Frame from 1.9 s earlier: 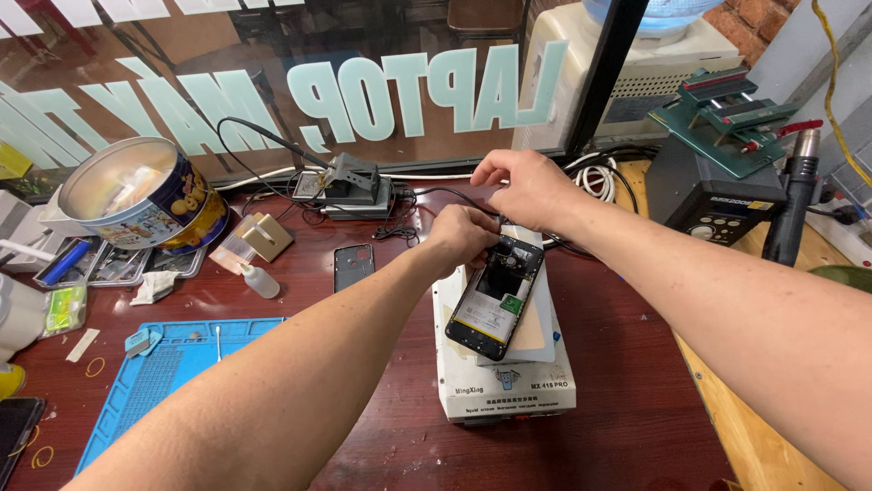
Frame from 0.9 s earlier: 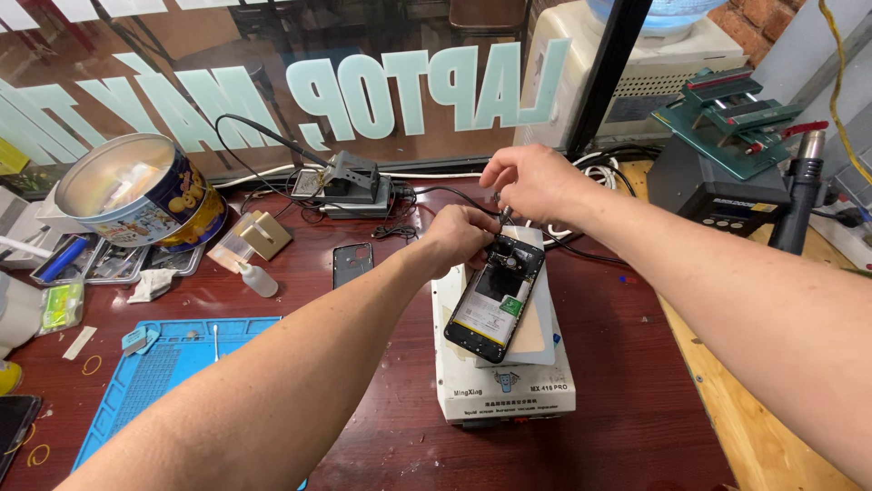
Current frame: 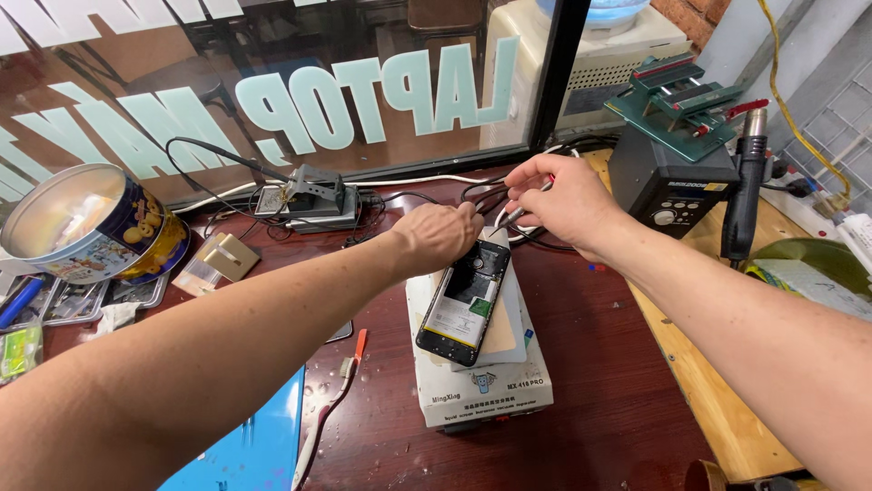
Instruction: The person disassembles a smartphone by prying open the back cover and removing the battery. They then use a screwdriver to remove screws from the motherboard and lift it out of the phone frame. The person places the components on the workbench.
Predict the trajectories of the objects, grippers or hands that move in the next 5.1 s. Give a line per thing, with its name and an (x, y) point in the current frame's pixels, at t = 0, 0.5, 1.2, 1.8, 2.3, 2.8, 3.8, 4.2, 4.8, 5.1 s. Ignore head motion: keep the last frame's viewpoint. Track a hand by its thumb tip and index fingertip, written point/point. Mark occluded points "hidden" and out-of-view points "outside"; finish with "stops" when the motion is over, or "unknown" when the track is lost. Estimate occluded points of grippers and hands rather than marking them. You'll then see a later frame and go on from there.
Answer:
silver screwdriver with red cap: (519, 211) (528, 217) (505, 228) (484, 211) (491, 210) (485, 197) (494, 189) (509, 193) (506, 200) (478, 216)
left hand: (470, 228)/(463, 227) (407, 222)/(400, 228) (412, 245)/(418, 241) (479, 241)/(486, 246) (485, 239)/(493, 243) (483, 235)/(489, 234) (447, 234)/(454, 222) (449, 244)/(449, 226) (472, 268)/(465, 227) (475, 253)/(473, 234)
right hand: (519, 198)/(510, 187) (525, 204)/(518, 193) (498, 217)/(493, 201) (651, 153)/(595, 180) unknown

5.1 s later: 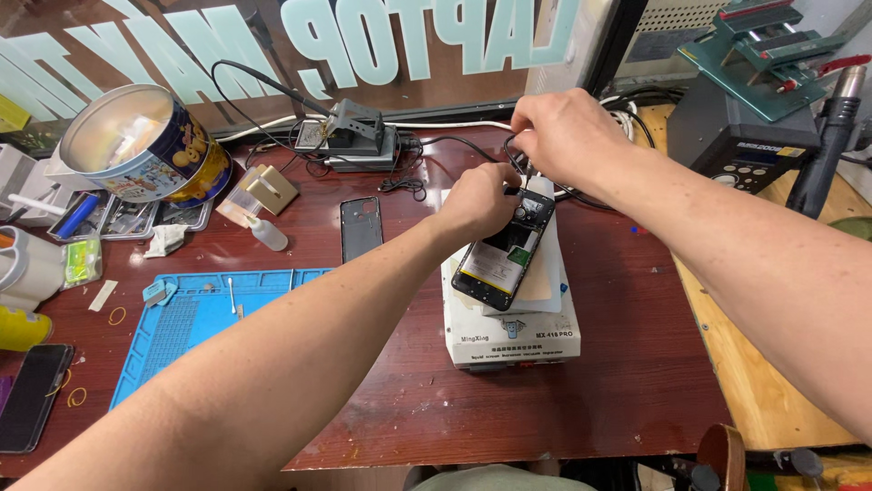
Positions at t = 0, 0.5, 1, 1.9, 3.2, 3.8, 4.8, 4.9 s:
silver screwdriver with red cap: (527, 164) (527, 170) (529, 170) (535, 170) (600, 183) (597, 186) (597, 178) (597, 178)
left hand: (518, 204)/(517, 184) (514, 205)/(514, 182) (515, 208)/(514, 186) (514, 208)/(513, 187) (518, 174)/(528, 147) (526, 180)/(548, 158) (524, 184)/(539, 161) (524, 184)/(537, 162)
right hand: (518, 139)/(520, 131) (526, 145)/(503, 141) (526, 142)/(506, 136) (529, 158)/(510, 140) (590, 170)/(584, 161) (590, 173)/(584, 164) (592, 160)/(588, 152) (593, 163)/(588, 155)

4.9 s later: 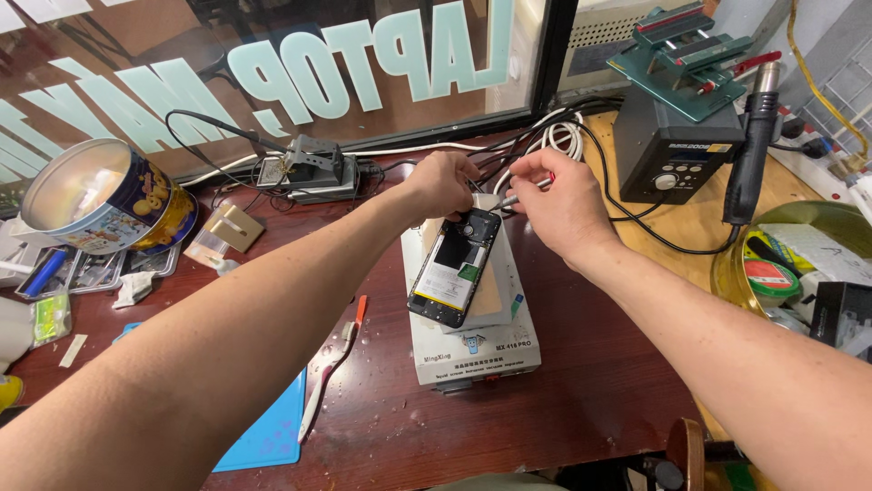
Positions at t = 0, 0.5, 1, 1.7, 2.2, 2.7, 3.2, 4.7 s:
silver screwdriver with red cap: (523, 194) (528, 196) (516, 215) (509, 212) (506, 215) (485, 219) hidden (486, 208)
left hand: (466, 205)/(478, 183) (478, 198)/(485, 186) (433, 225)/(430, 211) (422, 296)/(414, 294) (467, 274)/(470, 233) (466, 271)/(466, 235) (468, 271)/(466, 253) (476, 275)/(469, 248)
right hand: (517, 181)/(512, 174) (522, 185)/(518, 177) (508, 205)/(498, 191) (503, 196)/(497, 183) (500, 201)/(493, 191) (472, 199)/(473, 193) (467, 208)/(444, 200) (485, 207)/(465, 205)

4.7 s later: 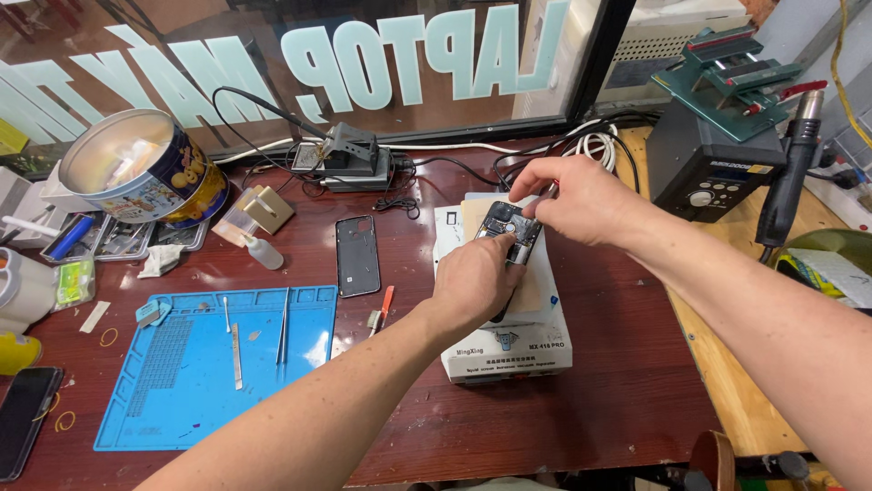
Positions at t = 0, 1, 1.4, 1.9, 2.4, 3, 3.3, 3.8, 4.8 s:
silver screwdriver with red cap: (537, 205) (588, 207) (598, 209) (597, 204) (586, 208) (573, 202) (560, 205) (555, 210) (550, 207)
left hand: (518, 271)/(512, 243) (510, 235)/(546, 187) (520, 242)/(559, 190) (441, 192)/(428, 162) (436, 220)/(439, 191) (430, 205)/(431, 189) (481, 245)/(483, 232) (513, 285)/(502, 242) (512, 285)/(506, 242)
right hand: (536, 204)/(515, 200) (584, 200)/(578, 186) (591, 201)/(586, 190) (588, 193)/(582, 182) (579, 198)/(574, 188) (565, 191)/(560, 181) (555, 195)/(548, 185) (551, 204)/(543, 188) (539, 201)/(532, 188)

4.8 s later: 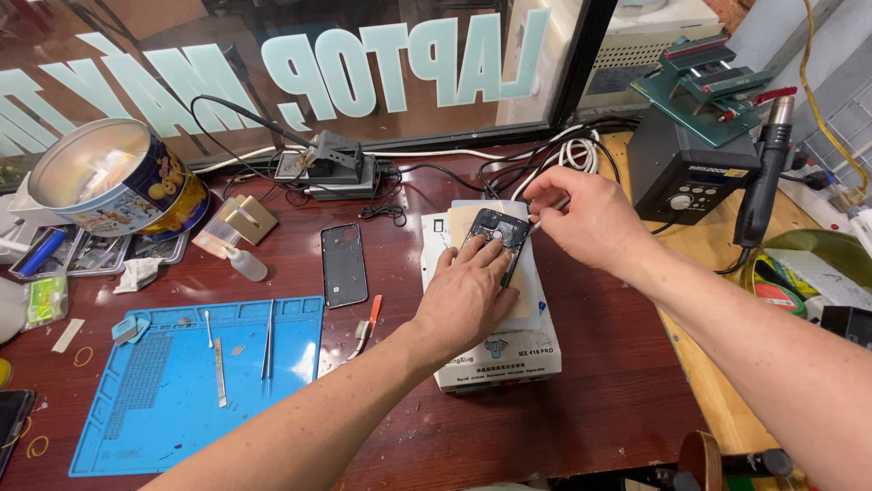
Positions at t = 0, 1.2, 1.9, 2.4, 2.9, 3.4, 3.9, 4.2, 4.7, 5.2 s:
silver screwdriver with red cap: (548, 215) (533, 210) (531, 213) (544, 214) (601, 242) (595, 259) (558, 283) (548, 304) (531, 340) (531, 340)
left hand: (511, 294)/(504, 251) (510, 295)/(503, 253) (509, 295)/(502, 254) (503, 260)/(501, 240) (510, 235)/(537, 207) (527, 235)/(537, 219) (505, 213)/(521, 179) (438, 207)/(434, 182) (419, 234)/(419, 214) (430, 229)/(435, 217)
right hand: (537, 210)/(529, 197) (530, 201)/(509, 189) (526, 204)/(503, 197) (543, 204)/(529, 190) (613, 229)/(611, 221) (616, 247)/(611, 249) (564, 283)/(566, 284) (535, 308)/(536, 302) (532, 302)/(533, 297) (536, 288)/(534, 285)

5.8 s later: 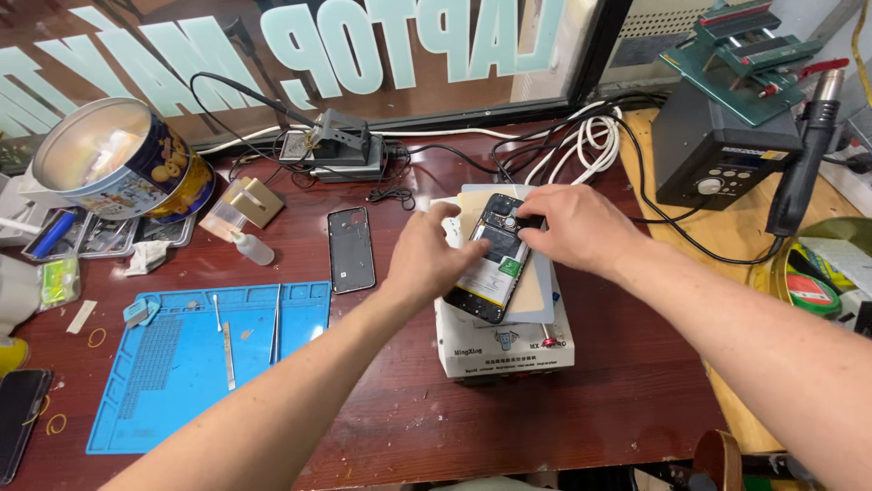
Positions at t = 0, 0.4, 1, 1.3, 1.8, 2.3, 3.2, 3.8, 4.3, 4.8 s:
black motherboard cover: (505, 218) (503, 222) (501, 226) (493, 228) (497, 224) (496, 221) (449, 222) (272, 286) (275, 282) (279, 279)
left hand: (483, 247)/(453, 212) (527, 294)/(474, 241) (524, 287)/(479, 249) (520, 287)/(481, 256) (522, 287)/(481, 256) (519, 285)/(481, 253) (436, 219)/(441, 224) (271, 293)/(262, 278) (269, 287)/(261, 260) (453, 266)/(444, 244)
right hand: (526, 232)/(522, 213) (534, 237)/(529, 219) (531, 240)/(536, 226) (527, 243)/(515, 221) (520, 229)/(519, 212) (522, 213)/(500, 181) (460, 212)/(456, 212) (473, 197)/(469, 200) (537, 217)/(536, 216) (519, 232)/(516, 210)

